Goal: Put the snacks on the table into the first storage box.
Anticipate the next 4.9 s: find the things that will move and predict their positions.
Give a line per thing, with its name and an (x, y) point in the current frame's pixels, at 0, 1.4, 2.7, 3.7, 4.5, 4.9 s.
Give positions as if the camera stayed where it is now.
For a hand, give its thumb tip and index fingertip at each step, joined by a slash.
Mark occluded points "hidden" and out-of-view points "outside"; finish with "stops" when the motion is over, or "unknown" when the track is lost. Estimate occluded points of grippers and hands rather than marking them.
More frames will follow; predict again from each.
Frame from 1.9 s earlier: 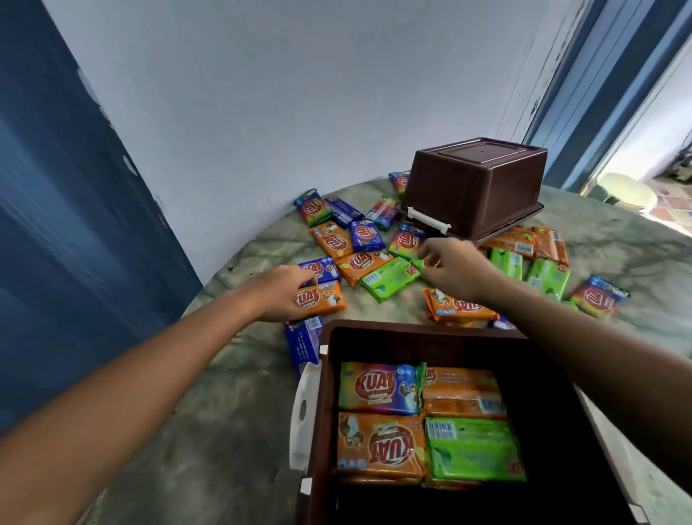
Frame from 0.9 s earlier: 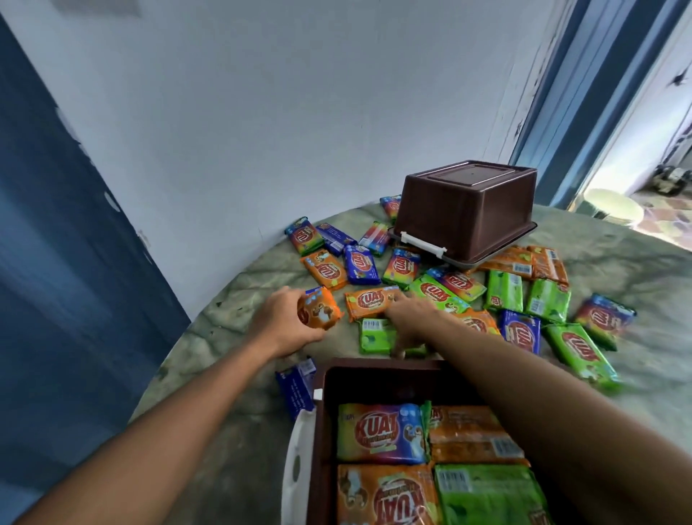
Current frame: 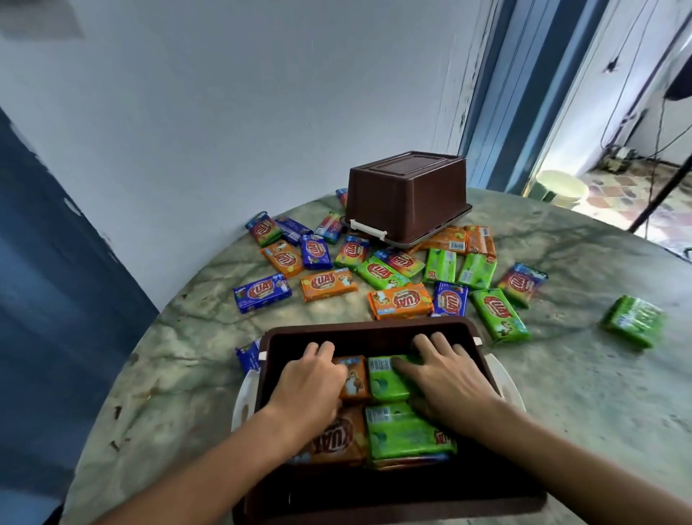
blue Kuat packet: (249, 356) (255, 344) (334, 430) (345, 422) (346, 432) (347, 428)
orange Kuat packet: (400, 300) (394, 297) (398, 427) (396, 419) (393, 424) (390, 423)
left hand: (338, 386)/(339, 369) (248, 358)/(259, 327) (315, 441)/(308, 410) (353, 465)/(364, 366) (342, 465)/(357, 364) (347, 467)/(357, 363)
right hand: (404, 394)/(391, 352) (396, 311)/(391, 283) (417, 467)/(400, 413) (407, 460)/(377, 361) (404, 456)/(380, 363) (400, 462)/(382, 358)

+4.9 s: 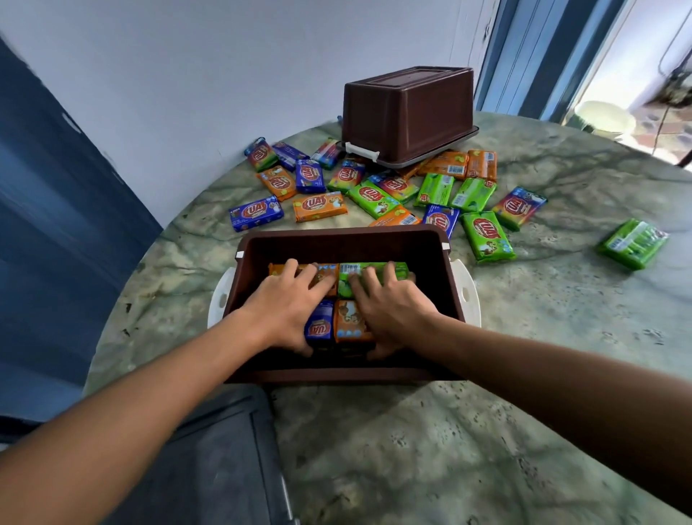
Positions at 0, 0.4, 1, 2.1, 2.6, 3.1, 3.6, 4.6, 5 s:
brown storage box with white latches: (344, 306) (344, 306) (344, 306) (344, 306) (344, 306) (344, 306) (344, 306) (442, 313) (329, 278)
blue Kuat packet: (317, 322) (379, 323) stops
orange Kuat packet: (359, 322) (465, 332) stops
orange Kuat packet: (396, 219) (396, 219) (396, 219) (396, 219) (394, 226) (398, 179) (395, 267) (231, 238) (231, 238)
blue Kuat packet: (440, 220) (440, 220) (440, 220) (440, 220) (433, 230) (454, 188) (466, 274) (302, 230) (302, 230)
left hand: (316, 353)/(331, 268) (323, 341)/(335, 267) (275, 248)/(267, 227) (346, 215)/(337, 221) (408, 239)/(393, 214) (400, 200)/(403, 161) (395, 291)/(408, 245) (325, 234)/(345, 257) (232, 221)/(249, 244)
right hand: (365, 353)/(355, 265) (367, 313)/(372, 298) (385, 249)/(393, 220) (516, 203)/(524, 207) (453, 233)/(423, 211) (463, 205)/(465, 174) (470, 293)/(483, 263) (533, 248)/(526, 280) (411, 212)/(411, 242)

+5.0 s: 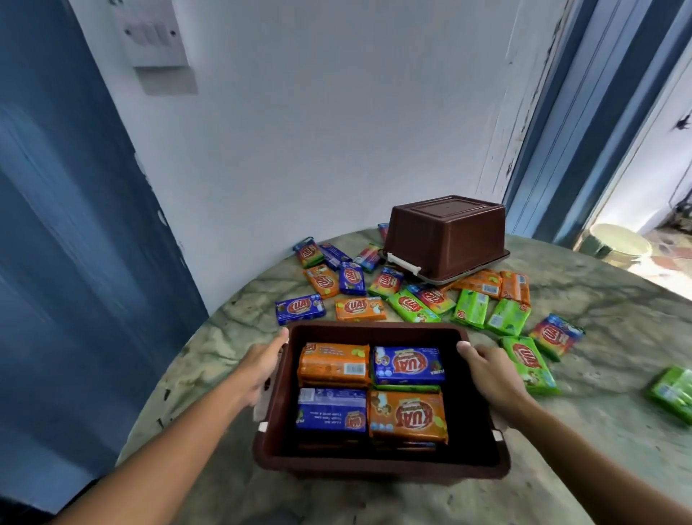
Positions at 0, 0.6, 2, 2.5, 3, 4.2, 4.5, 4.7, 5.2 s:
brown storage box with white latches: (378, 401) (329, 379) (320, 376) (320, 376) (320, 376) (320, 376) (321, 378) (325, 385) (470, 474)
blue Kuat packet: (301, 308) (301, 308) (300, 282) (293, 393) outside stops
orange Kuat packet: (360, 308) (360, 308) (331, 274) (335, 384) outside stops
left hand: (289, 327)/(301, 350) (246, 314)/(255, 335) (293, 296)/(303, 269) (273, 414)/(297, 373) (301, 414)/(305, 332) (298, 354)/(295, 322) (240, 326)/(254, 352) (240, 331)/(257, 356) (352, 376)/(371, 405)
right hand: (459, 340)/(457, 369) (404, 321)/(409, 345) (336, 295)/(336, 263) (333, 401)/(333, 365) (331, 352)/(370, 319) (320, 353)/(327, 312) (410, 326)/(410, 363) (420, 332)/(420, 369) (605, 419)/(607, 472)

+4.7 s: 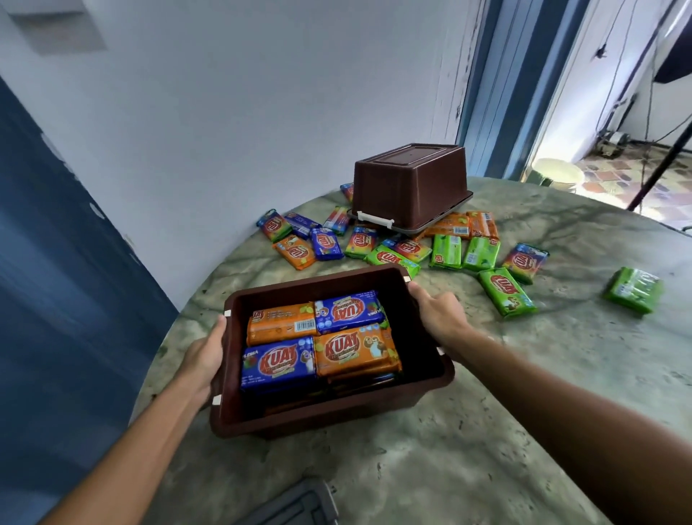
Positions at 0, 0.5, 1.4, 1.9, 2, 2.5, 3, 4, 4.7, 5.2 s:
brown storage box with white latches: (327, 350) (487, 398) outside outside outside outside stops
blue Kuat packet: (278, 362) (278, 362) (278, 362) (278, 362) (278, 362) (278, 362) (278, 362) outside outside outside
left hand: (223, 314)/(247, 337) (354, 334)/(377, 358) outside outside outside outside outside outside outside outside
right hand: (410, 279)/(416, 314) (591, 320)/(597, 366) (613, 378)/(624, 429) (646, 404)/(669, 453) (655, 408)/outside outside/(681, 419) outside/(565, 515) outside unknown

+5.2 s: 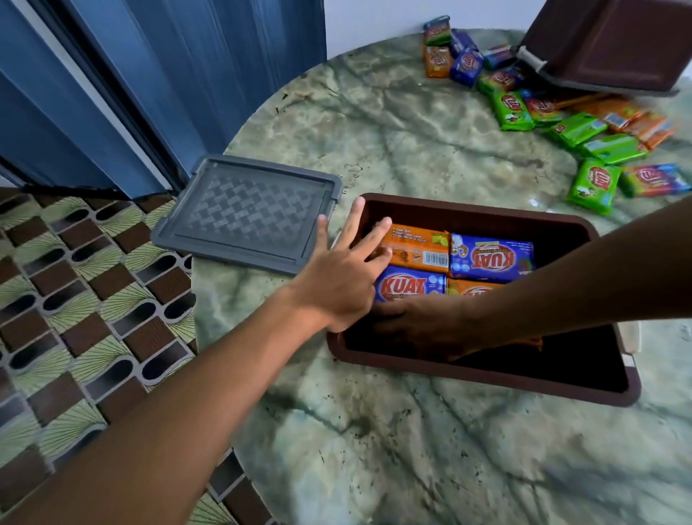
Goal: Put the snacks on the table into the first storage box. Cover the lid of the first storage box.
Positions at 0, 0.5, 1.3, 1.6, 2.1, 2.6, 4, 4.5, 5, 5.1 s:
gray plastic lid: (251, 212) (251, 212) (251, 212) (251, 212) (251, 212) (251, 212) (251, 212) (246, 211) (235, 184) (234, 149)
blue Kuat packet: (491, 259) (491, 259) (491, 259) (488, 258) (490, 258) (509, 257) (491, 256) (480, 232) stops
orange Kuat packet: (483, 294) (483, 294) (483, 294) (500, 304) (501, 304) (524, 304) (488, 298) hidden hidden hidden
left hand: (372, 272)/(387, 242) (369, 278)/(389, 239) (430, 334)/(434, 238) (454, 335)/(458, 241) (468, 337)/(494, 249) (467, 350)/(497, 266) (449, 325)/(484, 252) (189, 167)/(194, 171) (172, 172)/(176, 183) (158, 149)/(164, 160)

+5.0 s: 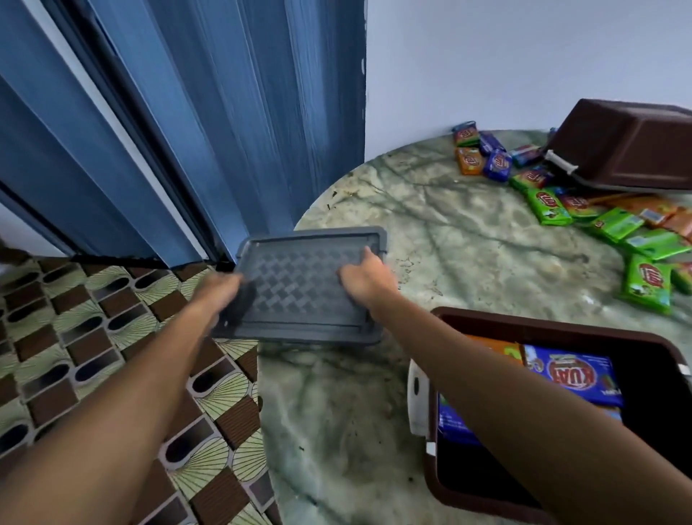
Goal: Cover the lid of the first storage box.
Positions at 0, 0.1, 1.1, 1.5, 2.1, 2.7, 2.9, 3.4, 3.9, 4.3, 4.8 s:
brown storage box with white latches: (562, 417) (562, 417) (562, 417) (562, 417) (562, 417) (562, 417) (562, 417) (562, 417) (580, 503) (523, 425) (519, 423)
gray plastic lid: (303, 286) (309, 260) (539, 403) (535, 398) (533, 397) (538, 400) (547, 407) (548, 407) (546, 408) (507, 336) (503, 336)
left hand: (248, 277)/(248, 285) (243, 261)/(245, 269) (439, 412)/(433, 387) (441, 409)/(407, 386) (448, 377)/(447, 380) (432, 391)/(437, 402) (448, 403)/(432, 364) (462, 405)/(441, 361) (437, 370)/(437, 407) (410, 302)/(406, 340) (405, 302)/(403, 342)
right hand: (342, 268)/(362, 252) (358, 238)/(379, 210) (690, 440)/(687, 392) (691, 437)/outside (686, 327)/(642, 361) outside/(683, 440) outside (691, 446)/outside (691, 397)/outside (627, 322)/(640, 370) (635, 320)/(645, 372)

